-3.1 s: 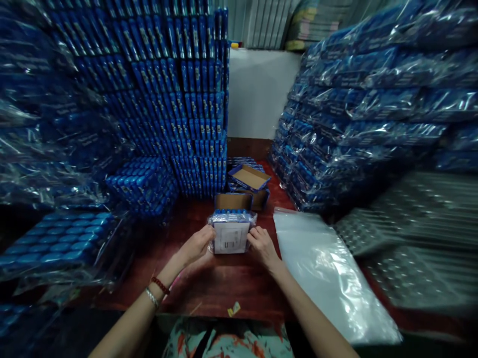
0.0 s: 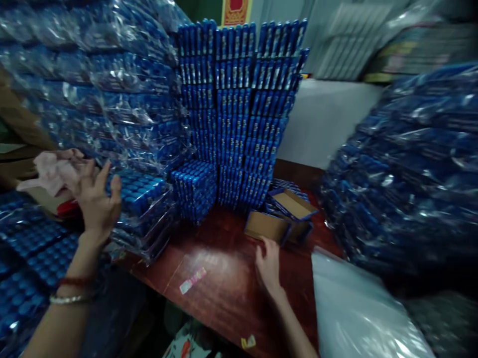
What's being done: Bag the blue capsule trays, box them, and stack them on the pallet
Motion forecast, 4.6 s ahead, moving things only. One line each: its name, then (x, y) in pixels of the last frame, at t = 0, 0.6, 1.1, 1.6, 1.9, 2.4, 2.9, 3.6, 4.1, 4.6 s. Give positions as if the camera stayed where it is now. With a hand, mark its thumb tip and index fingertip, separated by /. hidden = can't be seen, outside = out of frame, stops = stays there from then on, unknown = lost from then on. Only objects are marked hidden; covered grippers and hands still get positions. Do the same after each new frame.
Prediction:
blue capsule tray: (193, 174) (193, 174) (194, 173) (201, 178) (233, 208) (235, 264) (250, 291) (247, 288) stops
shallow blue cardboard box: (267, 228) (250, 279) (246, 301) stops
clear plastic bag: hidden hidden hidden hidden hidden hidden hidden hidden (372, 337) (309, 269)
left hand: (119, 175)/(111, 162) (208, 182)/(182, 166) (203, 184)/(170, 172) (205, 183)/(184, 172) (219, 215)/(215, 199) (226, 248)/(224, 237) (250, 265)/(247, 247) (233, 259)/(234, 250) (292, 300)/(296, 267) (317, 288)/(321, 300)
right hand: (259, 245)/(257, 235) (263, 251)/(256, 252) (232, 213)/(228, 210) (214, 164)/(213, 165) (250, 199)/(253, 196) (252, 259)/(258, 252) (260, 260)/(259, 250) (349, 348)/(358, 334) (365, 322)/(364, 333) (353, 313)/(349, 291)

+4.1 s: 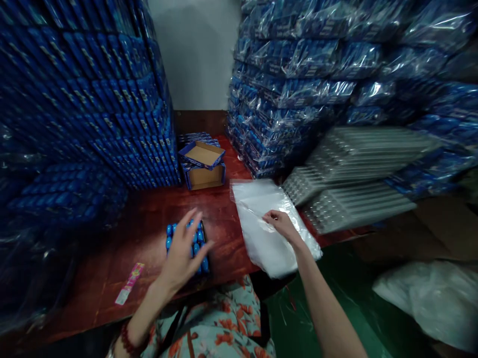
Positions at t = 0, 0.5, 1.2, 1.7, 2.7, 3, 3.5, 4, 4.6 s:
clear plastic bag: (267, 221) (225, 206) (207, 212) (200, 215) (182, 193) (175, 196) (184, 202) (186, 204) (182, 228)
left hand: (210, 242)/(204, 216) (232, 216)/(237, 221) (192, 215)/(189, 220) (175, 211)/(175, 218) (146, 188)/(152, 196) (159, 213)/(159, 223) (158, 221)/(160, 218) (164, 221)/(166, 224) (164, 253)/(172, 252)
right hand: (263, 215)/(265, 221) (250, 219)/(248, 205) (222, 208)/(225, 215) (223, 213)/(228, 219) (209, 190)/(207, 186) (203, 197)/(206, 198) (204, 213)/(204, 218) (211, 213)/(208, 212) (205, 234)/(203, 239)

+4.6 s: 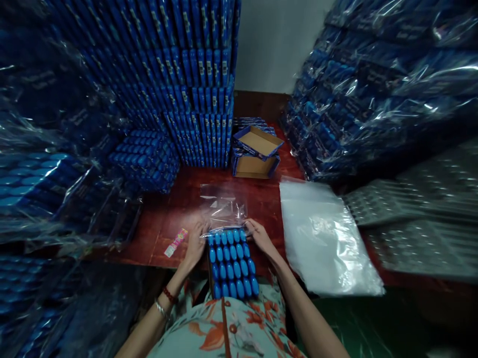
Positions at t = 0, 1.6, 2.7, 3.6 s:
blue capsule tray: (232, 263) (232, 264) (233, 203) (223, 205)
shallow blue cardboard box: (232, 270) (235, 264) (228, 240) (199, 241)
clear plastic bag: (225, 211) (231, 247) (238, 196) (221, 203)
left hand: (207, 229)/(212, 230) (209, 294)/(208, 304) (215, 174)/(215, 171) (202, 167)/(210, 170)
right hand: (246, 223)/(242, 227) (267, 297)/(258, 299) (274, 177)/(278, 186) (206, 174)/(204, 169)

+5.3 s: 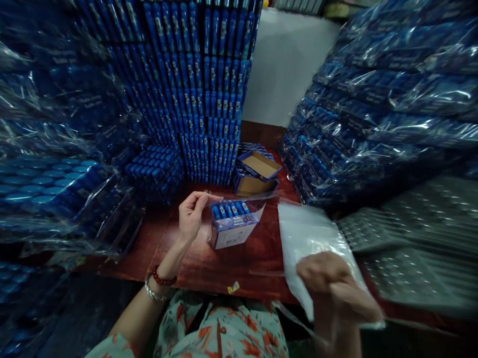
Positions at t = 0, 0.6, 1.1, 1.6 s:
left hand: (207, 195)/(213, 199) (217, 216)/(225, 221) (215, 247)/(226, 251) (214, 247)/(224, 253)

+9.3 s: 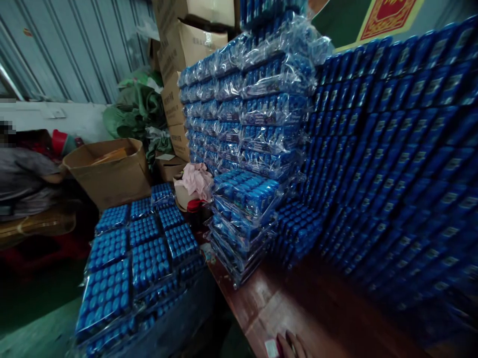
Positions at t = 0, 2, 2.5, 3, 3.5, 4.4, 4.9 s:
bagged box of blue capsules: (243, 219) (243, 219) (243, 219) (243, 219) (231, 220) (175, 233) (173, 232)
blue capsule tray: (247, 191) (150, 223) (157, 215) (163, 208) stops

